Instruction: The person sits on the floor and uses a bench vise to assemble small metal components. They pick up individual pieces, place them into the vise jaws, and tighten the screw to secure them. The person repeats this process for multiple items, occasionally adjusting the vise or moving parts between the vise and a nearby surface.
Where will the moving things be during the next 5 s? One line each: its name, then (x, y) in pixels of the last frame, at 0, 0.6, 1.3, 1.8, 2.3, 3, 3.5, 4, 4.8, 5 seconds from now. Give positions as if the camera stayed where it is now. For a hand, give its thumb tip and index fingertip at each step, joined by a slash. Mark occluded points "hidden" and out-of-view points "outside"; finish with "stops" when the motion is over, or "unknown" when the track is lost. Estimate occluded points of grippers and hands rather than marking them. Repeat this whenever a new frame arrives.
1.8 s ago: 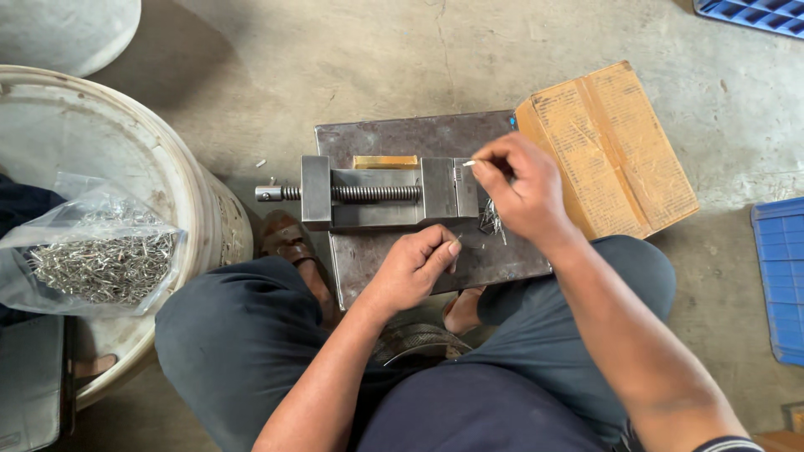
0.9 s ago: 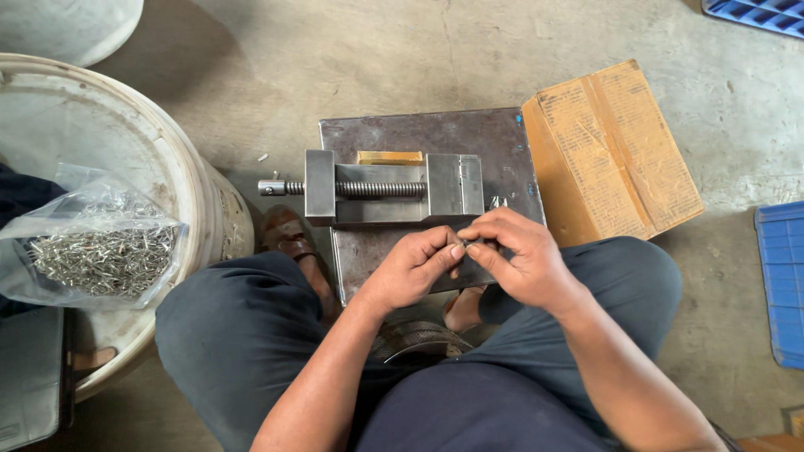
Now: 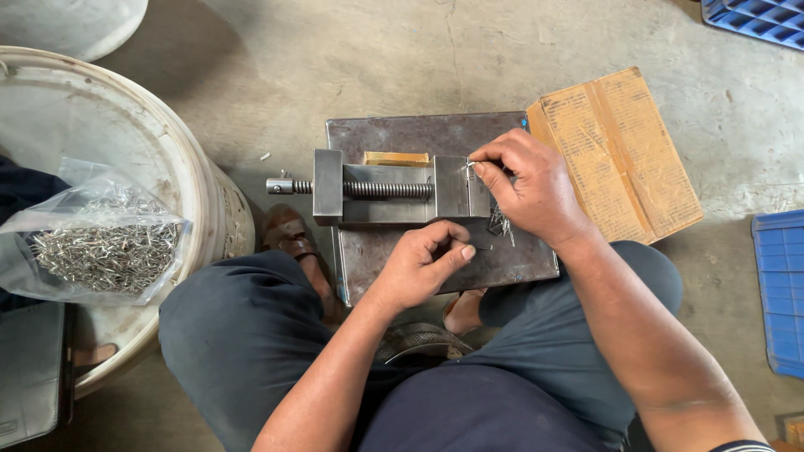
small metal pin: hidden (474, 236) (484, 242) (478, 253) (476, 248) (468, 179) hidden hidden hidden hidden
small metal pin: hidden hidden hidden hidden hidden hidden (504, 231) (508, 230) (477, 248) (477, 247)
left hand: (470, 253)/(465, 248) (455, 240)/(454, 234) (459, 245)/(457, 240) (475, 259)/(473, 248) (469, 252)/(464, 254) (466, 250)/(463, 240) (460, 246)/(458, 236) (460, 249)/(457, 241) (477, 258)/(470, 254) (471, 257)/(467, 254)
right hand: (478, 165)/(477, 159) (507, 246)/(507, 239) (486, 244)/(489, 241) (481, 252)/(478, 258) (484, 254)/(479, 242) (474, 179)/(477, 172) (516, 204)/(514, 195) (508, 235)/(509, 225) (483, 246)/(490, 240) (482, 251)/(482, 244)

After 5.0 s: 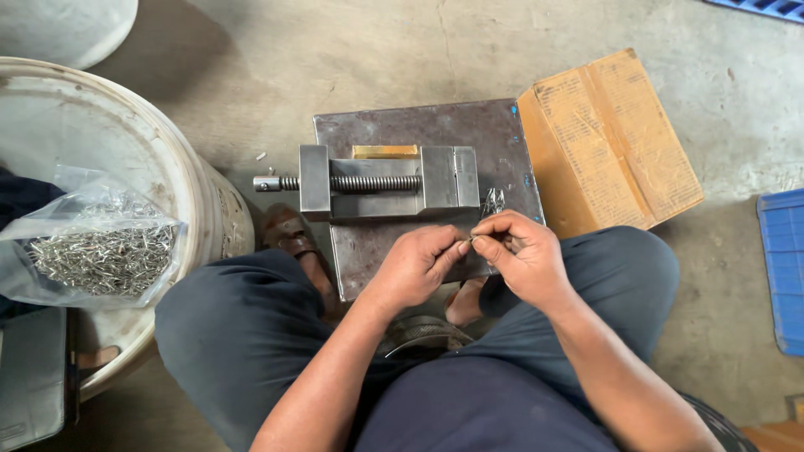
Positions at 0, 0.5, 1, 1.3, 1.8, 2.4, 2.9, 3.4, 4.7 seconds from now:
small metal pin: (471, 239) (469, 174) (456, 176) (458, 173) (459, 173) (457, 173) hidden hidden hidden
right hand: (478, 242)/(478, 235) (478, 175)/(480, 170) (468, 176)/(469, 170) (467, 174)/(470, 167) (468, 174)/(466, 165) (466, 172)/(464, 166) (473, 177)/(470, 162) (462, 201)/(459, 181) (512, 219)/(515, 211)

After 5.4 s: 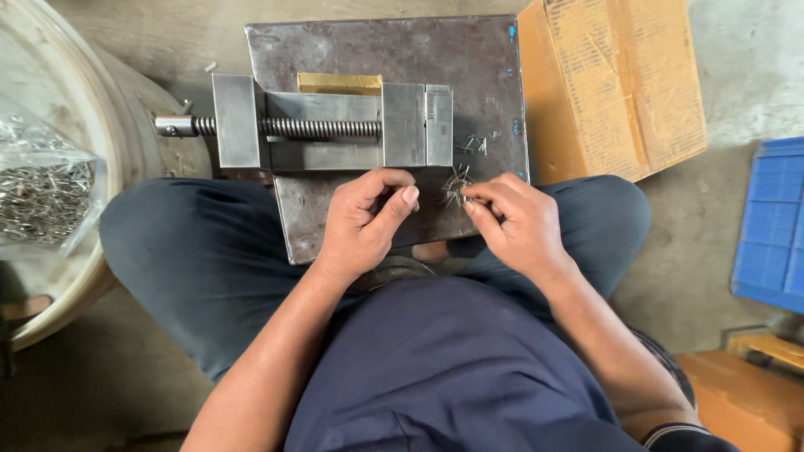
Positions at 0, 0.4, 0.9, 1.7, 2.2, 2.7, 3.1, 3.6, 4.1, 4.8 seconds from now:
small metal pin: hidden (455, 199) (449, 203) (439, 134) (430, 124) (424, 122) hidden hidden hidden hidden
small metal pin: hidden hidden hidden hidden hidden hidden hidden (471, 187) (442, 202) (434, 211)
left hand: (412, 193)/(414, 190) (422, 205)/(420, 195) (449, 228)/(439, 209) (428, 209)/(429, 193) (429, 210)/(429, 197) (430, 208)/(430, 195) (418, 199)/(418, 186) (431, 209)/(429, 192) (445, 226)/(439, 205) (431, 218)/(427, 211)
right hand: (471, 203)/(469, 190) (463, 204)/(461, 192) (460, 196)/(462, 192) (454, 136)/(455, 130) (442, 126)/(443, 120) (437, 124)/(435, 117) (486, 158)/(485, 147) (474, 185)/(479, 182) (450, 197)/(454, 196) (445, 216)/(447, 207)

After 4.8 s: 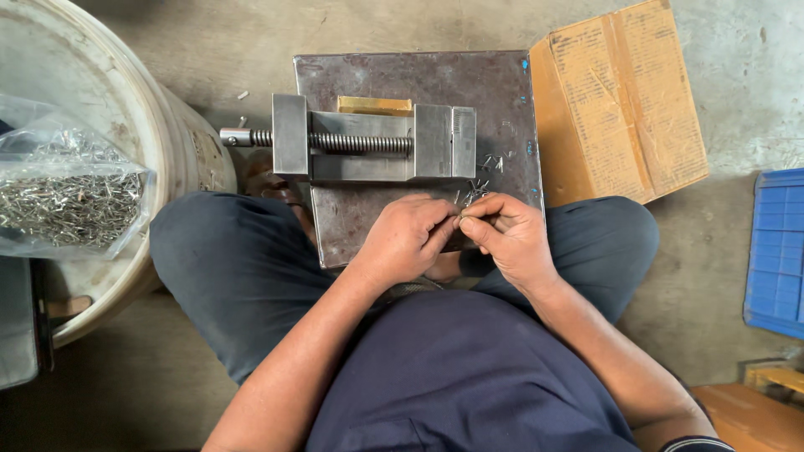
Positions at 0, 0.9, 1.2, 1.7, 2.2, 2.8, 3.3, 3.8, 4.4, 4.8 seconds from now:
small metal pin: (459, 218) (484, 163) (461, 139) hidden hidden hidden hidden hidden hidden hidden
small metal pin: hidden hidden hidden hidden (485, 198) (467, 212) (464, 218) (462, 144) (460, 143) hidden
left hand: (457, 224)/(452, 218) (456, 220)/(452, 197) (453, 217)/(452, 201) (445, 206)/(443, 192) (450, 211)/(446, 196) (467, 233)/(460, 217) (461, 228)/(458, 219) (458, 223)/(456, 206) (459, 223)/(457, 206) (450, 216)/(449, 204)
right hand: (467, 223)/(470, 215) (491, 167)/(496, 163) (472, 139)/(475, 134) (497, 145)/(498, 134) (492, 200)/(494, 193) (475, 206)/(480, 203) (473, 219)/(475, 213) (472, 145)/(474, 139) (467, 146)/(465, 137) (508, 175)/(509, 165)

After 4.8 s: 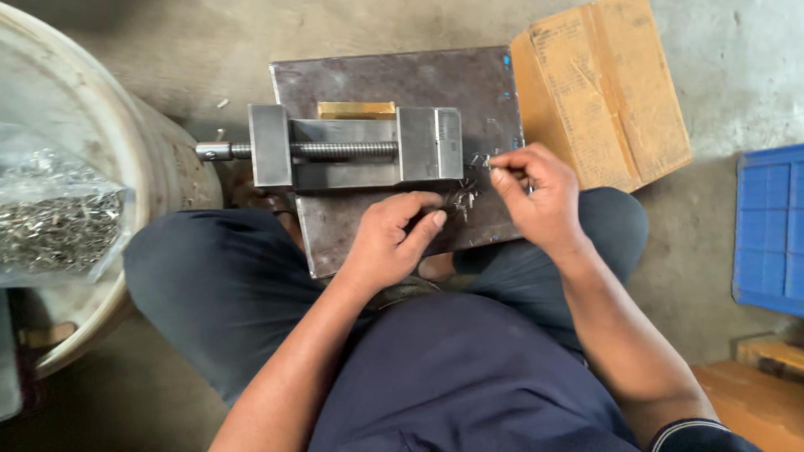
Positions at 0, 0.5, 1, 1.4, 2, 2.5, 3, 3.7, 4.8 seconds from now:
small metal pin: hidden (467, 206) (464, 208) (458, 212) (451, 151) (455, 147) (444, 160) (456, 148) hidden
left hand: (440, 218)/(438, 205) (428, 200)/(428, 192) (456, 228)/(448, 208) (450, 232)/(445, 225) (441, 215)/(440, 202) (431, 201)/(430, 197) (434, 206)/(432, 198) (440, 206)/(437, 198) (432, 203)/(430, 197)
right hand: (496, 172)/(497, 162) (474, 209)/(474, 200) (471, 201)/(473, 198) (464, 216)/(464, 211) (462, 153)/(464, 146) (460, 145)/(465, 139) (449, 161)/(455, 157) (465, 145)/(471, 141) (467, 215)/(466, 206)

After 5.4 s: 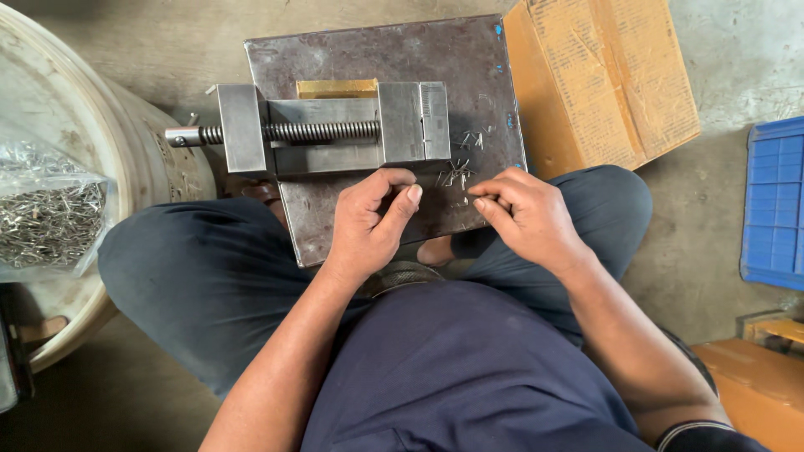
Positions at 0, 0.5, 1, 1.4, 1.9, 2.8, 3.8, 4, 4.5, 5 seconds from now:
small metal pin: (464, 202) (460, 202) (456, 204) hidden hidden (462, 200) (437, 214) (461, 158) (450, 142) (445, 145)
left hand: (418, 189)/(416, 185) (432, 203)/(426, 189) (443, 227)/(451, 188) (441, 224)/(448, 194) (441, 224)/(446, 197) (441, 227)/(442, 187) (424, 218)/(420, 235) (411, 202)/(409, 221) (405, 193)/(406, 213) (402, 194)/(406, 211)
right hand: (479, 203)/(476, 191) (467, 206)/(468, 199) (465, 210)/(469, 204) (476, 203)/(470, 194) (464, 213)/(462, 197) (471, 202)/(473, 202) (451, 210)/(452, 208) (476, 156)/(479, 153) (459, 141)/(466, 138) (453, 147)/(461, 145)

